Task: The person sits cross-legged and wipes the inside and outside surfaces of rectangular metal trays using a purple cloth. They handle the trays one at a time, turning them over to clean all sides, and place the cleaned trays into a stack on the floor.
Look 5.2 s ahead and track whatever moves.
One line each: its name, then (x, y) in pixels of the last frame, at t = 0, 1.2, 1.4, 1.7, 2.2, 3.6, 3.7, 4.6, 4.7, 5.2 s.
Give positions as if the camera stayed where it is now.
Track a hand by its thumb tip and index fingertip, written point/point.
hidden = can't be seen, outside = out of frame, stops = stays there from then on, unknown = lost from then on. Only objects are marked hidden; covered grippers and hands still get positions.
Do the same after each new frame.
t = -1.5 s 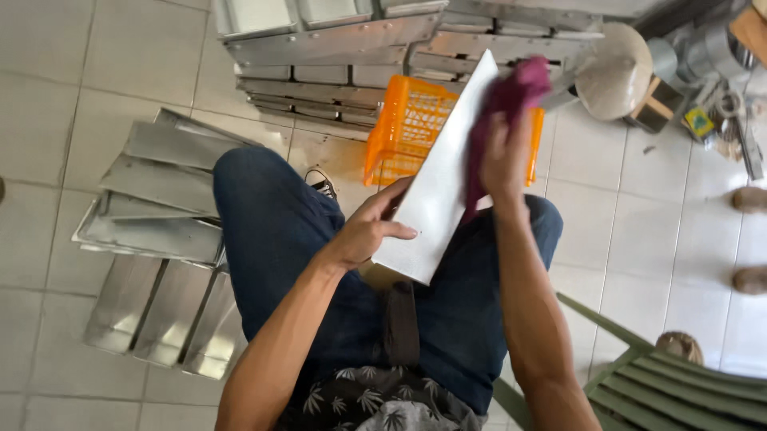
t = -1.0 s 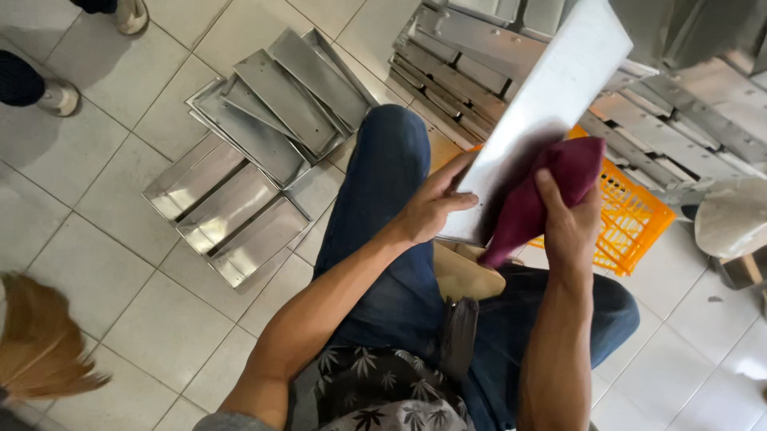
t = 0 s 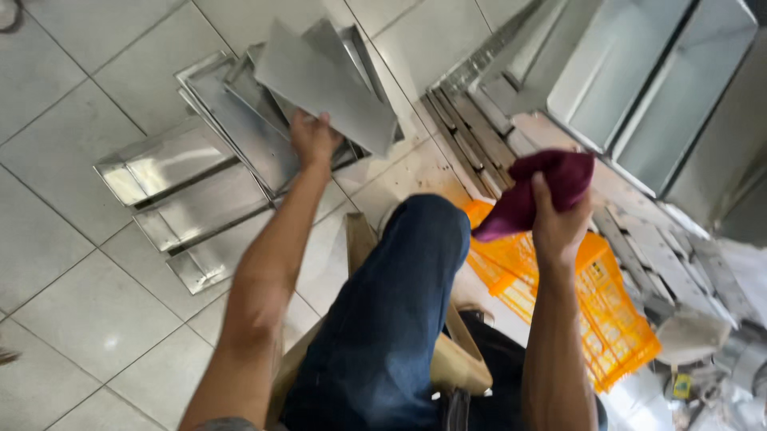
purple cloth: (537, 189) (514, 243) (571, 290) (632, 375) (597, 345) (680, 287) (688, 273) (722, 266) (727, 266) (680, 255)
flat metal tray lid: (326, 86) (353, 78) stops
three-compartment metal loaf tray: (677, 102) (677, 102) (677, 102) (677, 102) (685, 118) (718, 124) (704, 118) (687, 107) (684, 108) (683, 113)
left hand: (328, 107)/(315, 101) (399, 123)/(399, 116) (484, 117)/(491, 110) (669, 227)/(672, 221) (663, 216)/(676, 196) (649, 209)/(646, 198) (640, 202)/(642, 195) (646, 201)/(653, 192) (649, 202)/(654, 192) (656, 203)/(658, 189)
right hand: (534, 181)/(556, 176) (511, 252)/(531, 244) (619, 301)/(626, 295) (701, 396)/(668, 368) (644, 345)/(619, 326) (696, 264)/(711, 254) (684, 237)/(695, 229) (674, 206)/(680, 209) (674, 206)/(682, 210) (671, 212)/(680, 214)

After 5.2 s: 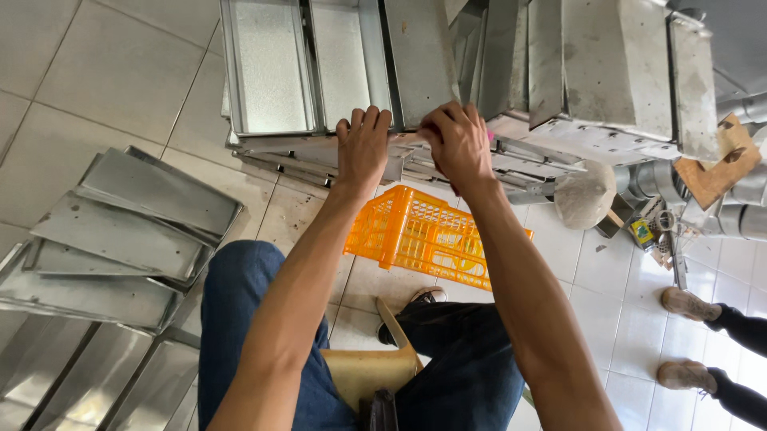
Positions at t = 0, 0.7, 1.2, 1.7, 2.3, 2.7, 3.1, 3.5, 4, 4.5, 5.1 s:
purple cloth: (455, 162) (435, 154) (451, 155) (464, 194) (464, 196) (464, 202) (429, 187) (425, 189) (432, 182) (469, 168) (460, 164)
three-compartment metal loaf tray: (348, 66) (349, 78) (343, 63) (335, 68) (338, 71) (350, 57) (347, 57) (341, 74) (340, 71) (333, 75) (331, 85)
left hand: (401, 137)/(392, 127) (401, 135)/(392, 133) (391, 137)/(383, 135) (378, 161)/(348, 138) (394, 157)/(351, 137) (394, 160)/(356, 138) (395, 157)/(356, 142) (394, 160)/(356, 143) (394, 153)/(357, 138) (391, 147)/(359, 146) (397, 140)/(358, 142)
right hand: (423, 135)/(430, 132) (417, 128)/(427, 127) (434, 152)/(454, 136) (450, 189)/(467, 177) (439, 197)/(451, 189) (458, 186)/(461, 177) (421, 161)/(433, 155) (423, 160)/(429, 167) (427, 155)/(440, 154) (403, 146)/(411, 149) (411, 135)/(420, 143)

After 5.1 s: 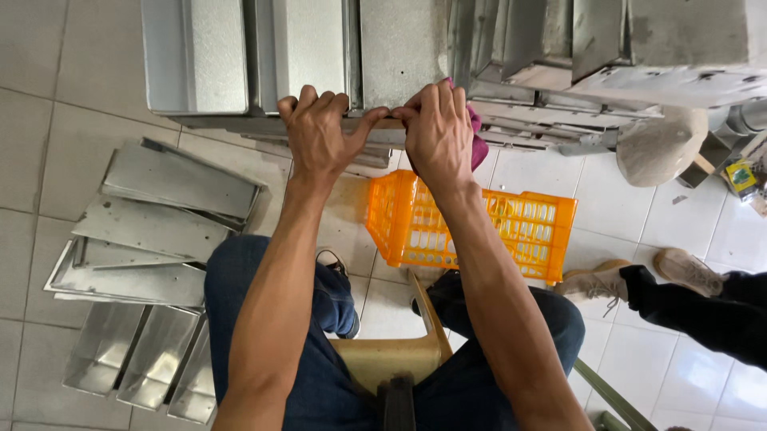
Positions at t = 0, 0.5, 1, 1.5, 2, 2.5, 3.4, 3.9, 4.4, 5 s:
purple cloth: (472, 138) (428, 143) (416, 132) (420, 124) (533, 273) (606, 390) (644, 394) outside (587, 405) (567, 379)
three-compartment metal loaf tray: (302, 55) (300, 54) (299, 51) (295, 45) outside outside (497, 369) (497, 328) (489, 246) (480, 221)
orange plastic crate: (470, 227) (470, 227) (470, 227) (470, 227) (470, 227) (470, 227) (470, 227) (470, 227) (470, 227) (465, 262)
left hand: (388, 116)/(346, 122) (387, 115)/(346, 112) (370, 125)/(328, 132) (373, 118)/(339, 118) (301, 46)/(196, 29) (28, 204)/(93, 184) outside (426, 421)/(398, 417) (386, 262)/(378, 258) (387, 226)/(390, 215)
right hand: (408, 107)/(420, 115) (403, 98)/(415, 97) (404, 94)/(416, 101) (406, 89)/(414, 93) (518, 257)/(538, 238) (664, 385)/(635, 359) (682, 345)/(636, 334) (643, 400)/(621, 380) (581, 359)/(570, 355) (581, 327)/(572, 308)

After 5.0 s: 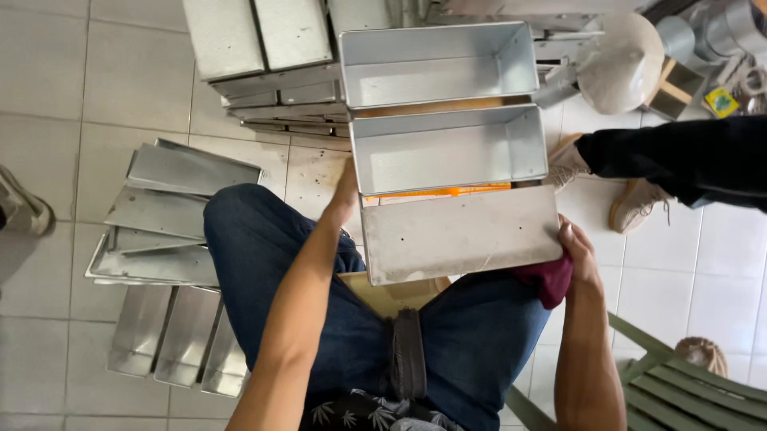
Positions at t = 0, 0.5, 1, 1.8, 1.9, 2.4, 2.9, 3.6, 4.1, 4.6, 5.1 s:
purple cloth: (548, 278) (556, 308) (550, 309) (524, 308) (522, 308) (529, 297) (529, 302) (520, 301) (572, 299) (437, 257) (533, 236)
three-compartment metal loaf tray: (449, 150) (491, 160) (506, 157) (467, 162) (467, 160) (432, 167) (436, 169) (430, 173) (434, 178) (430, 182) (435, 176)
orange plastic crate: (443, 192) (387, 166) (393, 166) (427, 200) stops
left hand: (366, 163)/(370, 158) (390, 154)/(391, 159) (397, 212)/(396, 191) (388, 165)/(367, 174) (385, 161)/(372, 175) (345, 190)/(329, 199) (345, 182)/(334, 144) (342, 193)/(333, 151) (345, 188)/(332, 186) (340, 168)/(340, 178) (349, 176)/(350, 185)
right hand: (551, 224)/(545, 216) (580, 265)/(578, 258) (584, 273)/(579, 269) (537, 272)/(542, 274) (535, 275)/(541, 278) (519, 247)/(513, 246) (529, 233)/(515, 238) (524, 243)/(524, 258) (681, 276)/(642, 283) (390, 258)/(396, 241) (510, 240)/(520, 228)

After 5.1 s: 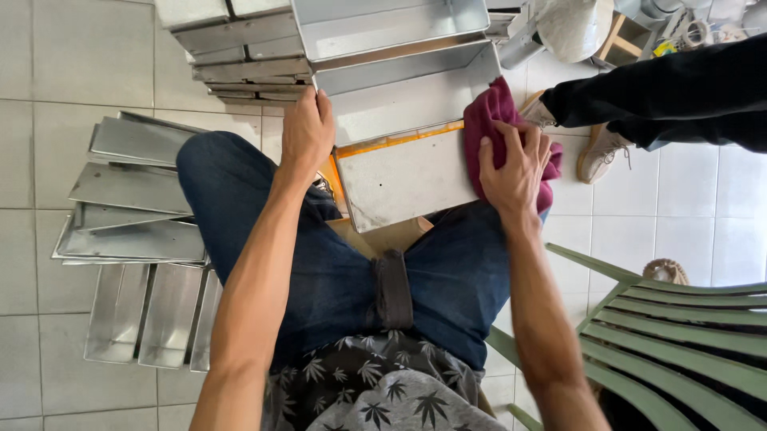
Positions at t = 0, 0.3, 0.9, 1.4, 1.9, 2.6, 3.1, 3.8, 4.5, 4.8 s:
purple cloth: (503, 141) (462, 133) (399, 152) (406, 144) (425, 146) (478, 99) (507, 78) (625, 129) (573, 123) (496, 187)
three-compartment metal loaf tray: (405, 96) (383, 87) (376, 80) (380, 65) (376, 80) (375, 73) (366, 75) (350, 89) (353, 95) (356, 92)
left hand: (321, 100)/(323, 114) (297, 111)/(304, 126) (295, 114)/(307, 127) (305, 118)/(314, 131) (309, 120)/(319, 132) (311, 125)/(323, 141) stops
right hand: (482, 150)/(490, 136) (438, 145)/(441, 133) (382, 191)/(358, 165) (393, 186)/(370, 166) (429, 180)/(409, 161) (462, 126)/(455, 109) (512, 83)/(513, 70) (587, 141)/(581, 128) (617, 124)/(633, 111) (519, 168)/(549, 158)

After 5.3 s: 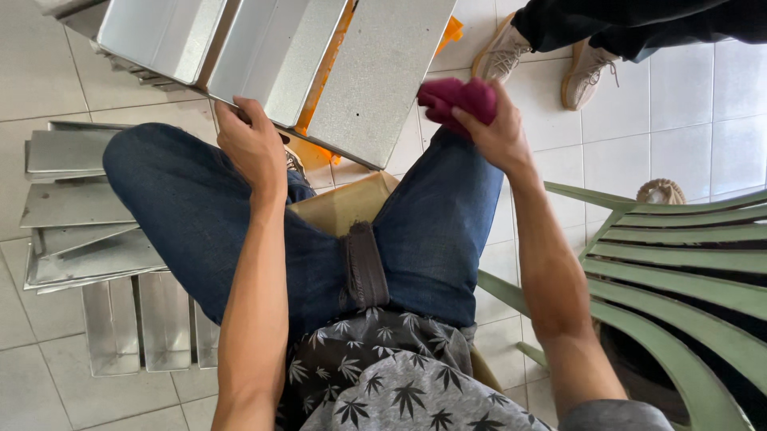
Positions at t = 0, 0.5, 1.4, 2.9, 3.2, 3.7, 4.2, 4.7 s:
purple cloth: (455, 102) (436, 160) (359, 14) (425, 8) (362, 47) (324, 95) outside (433, 0)
three-compartment metal loaf tray: (278, 54) (280, 50) (282, 38) (303, 29) (306, 20) (303, 11) (304, 21) (305, 19)
left hand: (236, 106)/(247, 118) (235, 106)/(247, 119) (247, 113)/(252, 118) (241, 114)/(228, 98) (247, 112)/(233, 102) (248, 111)/(237, 103) (239, 113)/(240, 111) (246, 111)/(245, 123)
right hand: (445, 129)/(461, 102) (455, 163)/(429, 154) (345, 47)/(342, 8) (400, 65)/(398, 40) (351, 111)/(340, 74) (308, 159)/(300, 124) (416, 34)/(414, 4) (393, 45)/(402, 6)

